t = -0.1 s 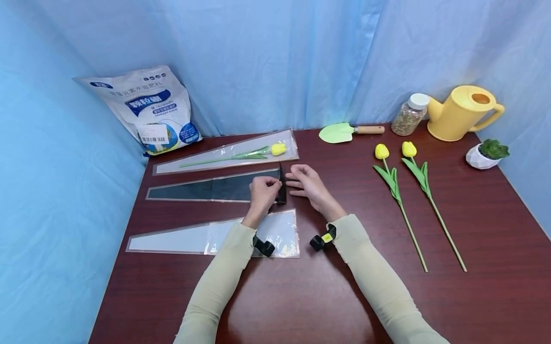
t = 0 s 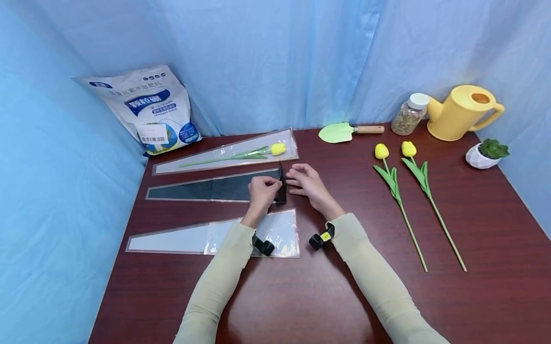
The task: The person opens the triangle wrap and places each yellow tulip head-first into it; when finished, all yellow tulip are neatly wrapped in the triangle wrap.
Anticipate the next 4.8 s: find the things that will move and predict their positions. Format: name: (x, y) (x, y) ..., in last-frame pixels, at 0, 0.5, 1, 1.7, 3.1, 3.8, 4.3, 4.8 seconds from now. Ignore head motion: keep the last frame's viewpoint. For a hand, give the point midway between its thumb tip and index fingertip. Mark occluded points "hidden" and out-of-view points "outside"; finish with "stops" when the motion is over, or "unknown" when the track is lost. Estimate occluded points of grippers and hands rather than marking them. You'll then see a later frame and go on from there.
right hand: (296, 168) (290, 164) (293, 168) (301, 179) (324, 166) (397, 167) (433, 181) (434, 201)

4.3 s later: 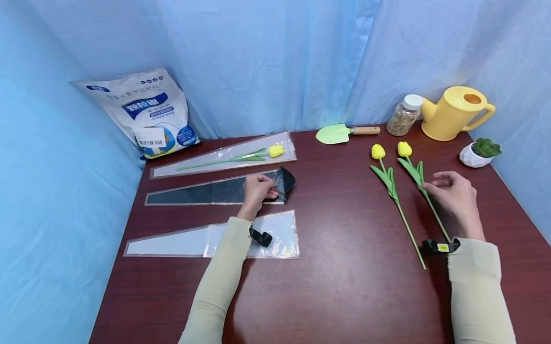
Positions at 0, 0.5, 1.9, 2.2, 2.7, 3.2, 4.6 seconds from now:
yellow tulip with green stem: (425, 195) (426, 195) (441, 189) (447, 183) (441, 179) (423, 177) (349, 158)
right hand: (429, 180) (430, 200) (438, 191) (445, 184) (439, 182) (420, 178) (343, 159)

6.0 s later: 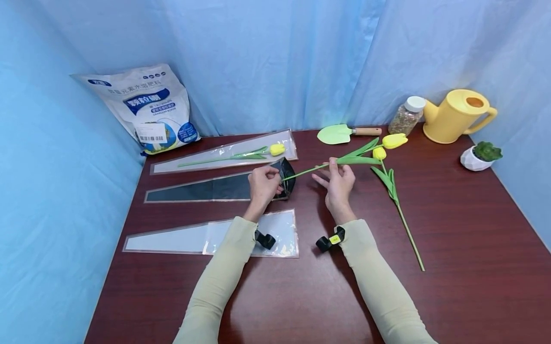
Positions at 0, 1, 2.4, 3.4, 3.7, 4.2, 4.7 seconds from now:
yellow tulip with green stem: (336, 162) (311, 167) (288, 174) (274, 177) (270, 180) (272, 179) (274, 177)
right hand: (334, 159) (328, 161) (320, 167) (313, 168) (309, 171) (311, 170) (313, 168)

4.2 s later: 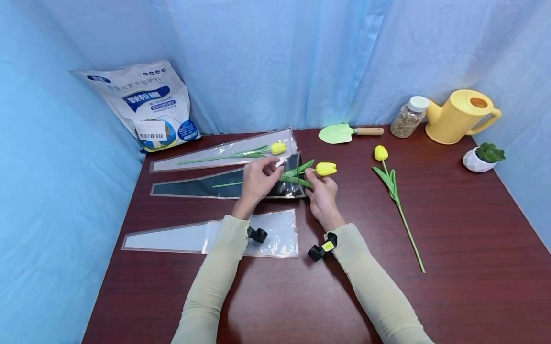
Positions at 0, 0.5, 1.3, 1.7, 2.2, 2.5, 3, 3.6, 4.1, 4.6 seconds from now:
yellow tulip with green stem: (273, 179) (275, 177) (274, 175) (268, 178) (260, 180) (260, 180) (249, 182) (236, 184) (230, 185) (232, 181)
left hand: (288, 164) (281, 177) (279, 173) stops
right hand: (312, 169) (314, 168) (324, 161) (328, 159) (318, 163) (318, 163) (313, 164) (305, 167) (302, 180) (303, 179)

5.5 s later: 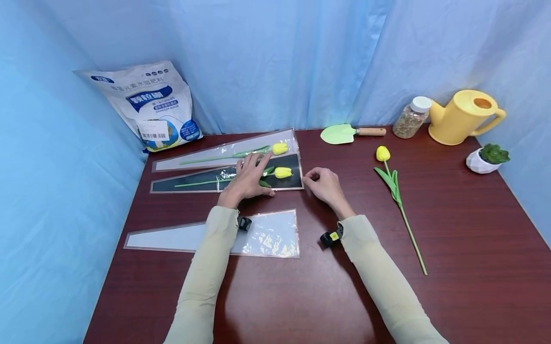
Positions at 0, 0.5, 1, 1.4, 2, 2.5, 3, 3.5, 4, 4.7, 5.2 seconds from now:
white triangular flower wrap: (220, 236) (220, 236) (221, 235) (221, 235) (222, 231) (225, 225) (230, 223) (229, 223) (231, 216) stops
left hand: (278, 172) (260, 190) (280, 221) (285, 230) (288, 228) (292, 222) (299, 219) (298, 214) (297, 206) (294, 206) (291, 208)
right hand: (308, 178) (317, 188) (305, 220) (299, 233) (299, 228) (299, 225) (306, 206) (310, 202) (309, 191) (302, 188) (299, 190)

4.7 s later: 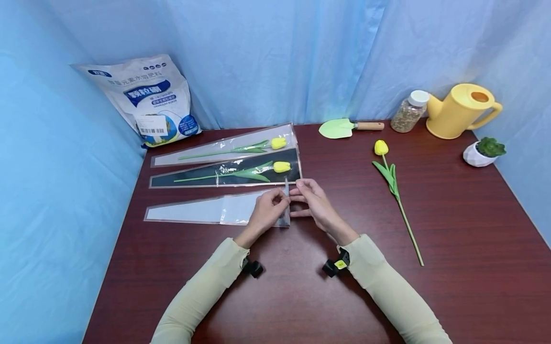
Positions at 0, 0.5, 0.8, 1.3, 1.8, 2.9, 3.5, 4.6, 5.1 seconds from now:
right hand: (301, 182) (297, 184) (296, 183) (299, 184) (304, 190) (313, 197) (337, 187) (401, 199) (403, 206)

